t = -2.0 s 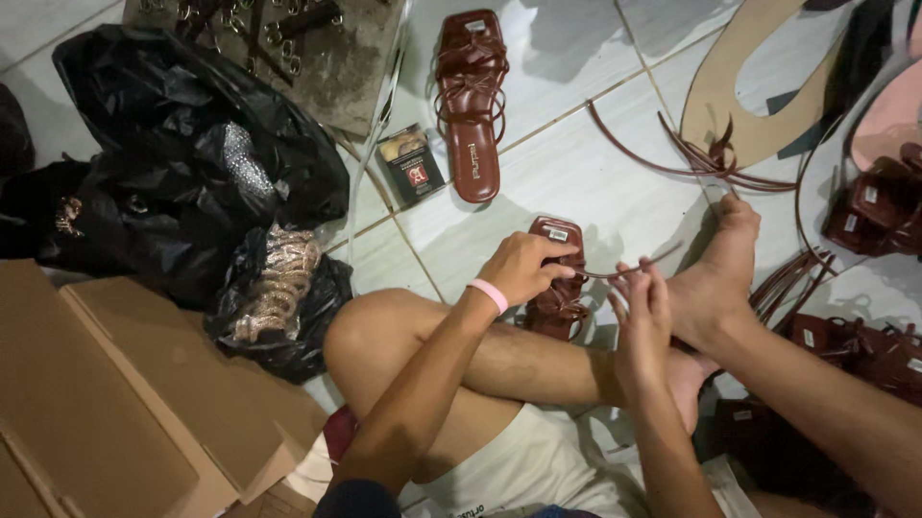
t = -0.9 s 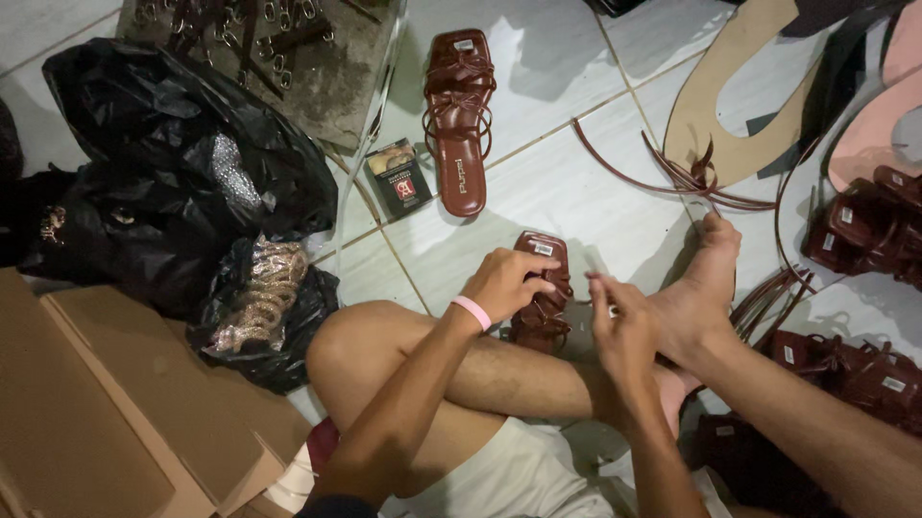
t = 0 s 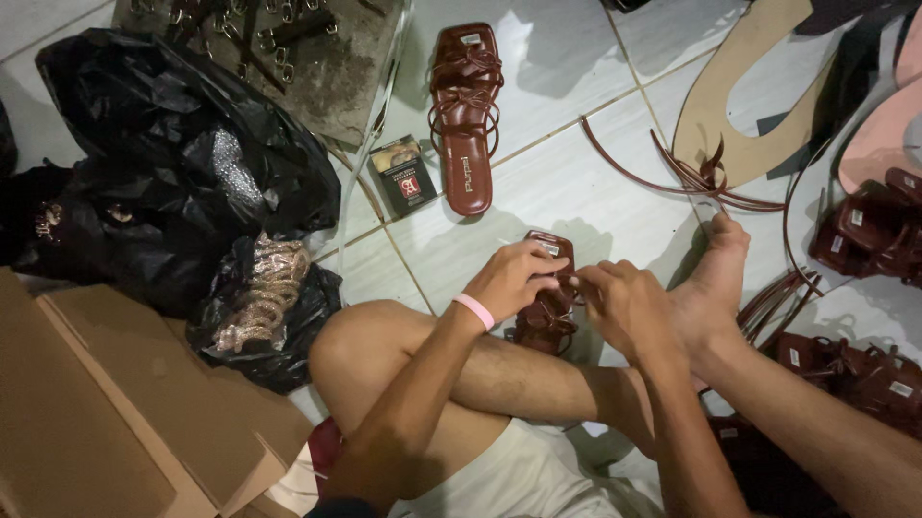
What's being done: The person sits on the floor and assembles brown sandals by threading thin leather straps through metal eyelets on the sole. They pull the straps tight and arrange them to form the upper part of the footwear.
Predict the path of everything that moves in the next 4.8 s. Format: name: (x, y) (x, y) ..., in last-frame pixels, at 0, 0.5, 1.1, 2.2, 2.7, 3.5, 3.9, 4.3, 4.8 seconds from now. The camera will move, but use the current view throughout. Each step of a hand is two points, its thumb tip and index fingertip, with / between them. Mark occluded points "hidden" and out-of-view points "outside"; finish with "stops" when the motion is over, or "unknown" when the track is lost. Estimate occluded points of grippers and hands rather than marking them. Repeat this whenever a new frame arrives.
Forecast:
thin brown leather strap: (575, 285) (559, 270) (529, 274) (549, 278) (556, 271) (553, 270) (552, 274) (553, 266) (539, 263)
left hand: (554, 283)/(565, 258) (543, 270)/(556, 245) (507, 276)/(509, 269) (532, 283)/(541, 276) (544, 281)/(544, 259) (541, 287)/(550, 263) (543, 293)/(544, 265) (541, 271)/(540, 264) (536, 261)/(530, 258)
right hand: (583, 285)/(581, 276) (565, 286)/(568, 263) (552, 287)/(560, 262) (556, 285)/(563, 265) (560, 294)/(570, 258) (568, 283)/(563, 265) (566, 279)/(564, 267) (573, 266)/(569, 255) (540, 273)/(545, 256)

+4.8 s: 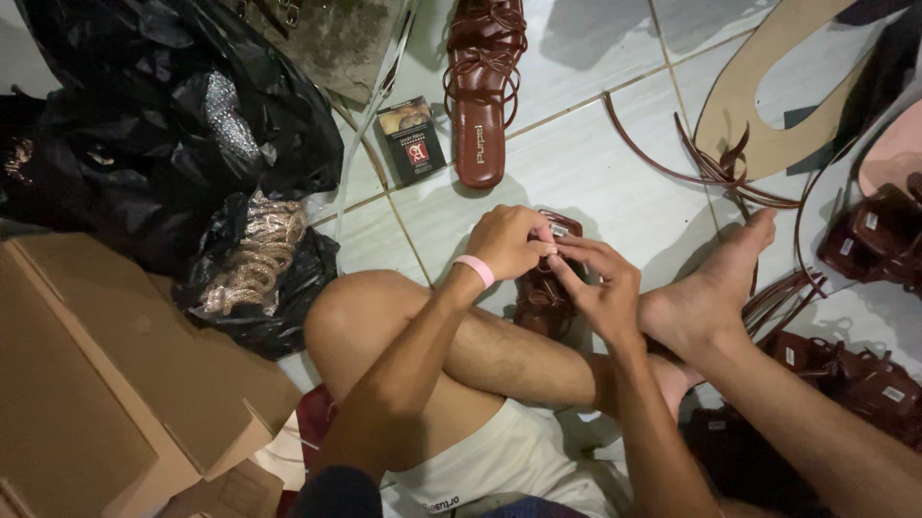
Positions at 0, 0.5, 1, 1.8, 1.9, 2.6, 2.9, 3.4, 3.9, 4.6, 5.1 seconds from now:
left hand: (551, 248)/(545, 245) (558, 253)/(551, 245) (555, 243)/(544, 241) (559, 240)/(549, 231) (557, 254)/(555, 225) (554, 263)/(557, 250) (553, 268)/(553, 253) (561, 271)/(561, 254) (557, 276)/(564, 258) stops
right hand: (555, 260)/(562, 244) (556, 268)/(565, 245) (554, 262)/(563, 251) (562, 272)/(569, 247) (566, 280)/(579, 250) (581, 275)/(568, 266) (584, 283)/(573, 272) (578, 276)/(574, 274) (589, 297)/(575, 277) (580, 269)/(573, 257) (583, 256)/(580, 250)

